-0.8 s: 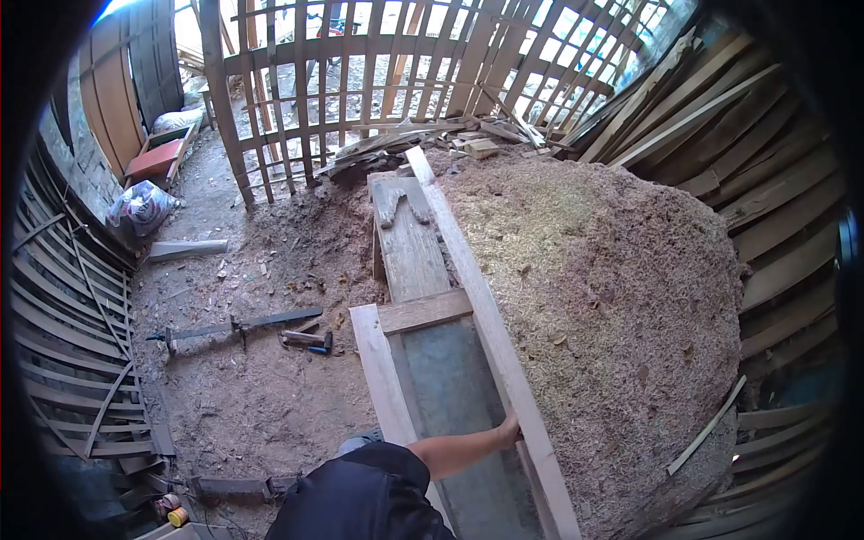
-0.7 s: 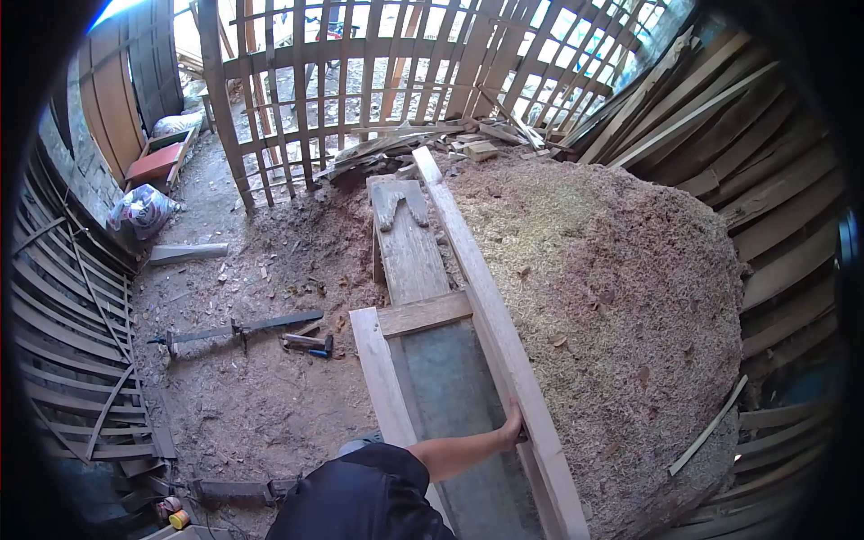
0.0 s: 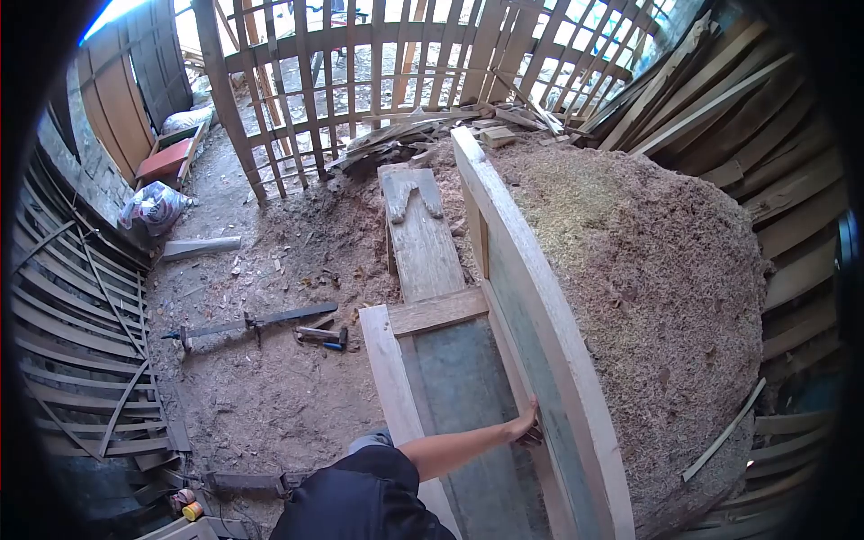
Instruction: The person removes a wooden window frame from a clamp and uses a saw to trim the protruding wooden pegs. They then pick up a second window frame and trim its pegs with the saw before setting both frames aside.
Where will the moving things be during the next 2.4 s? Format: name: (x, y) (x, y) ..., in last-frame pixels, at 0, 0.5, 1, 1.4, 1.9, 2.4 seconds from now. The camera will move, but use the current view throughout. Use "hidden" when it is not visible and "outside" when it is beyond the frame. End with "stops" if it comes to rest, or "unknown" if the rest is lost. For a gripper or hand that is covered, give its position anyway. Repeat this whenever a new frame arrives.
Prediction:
wooden window frame with glass pane: hidden (515, 443) (488, 534) (471, 524) (459, 504) (448, 480)

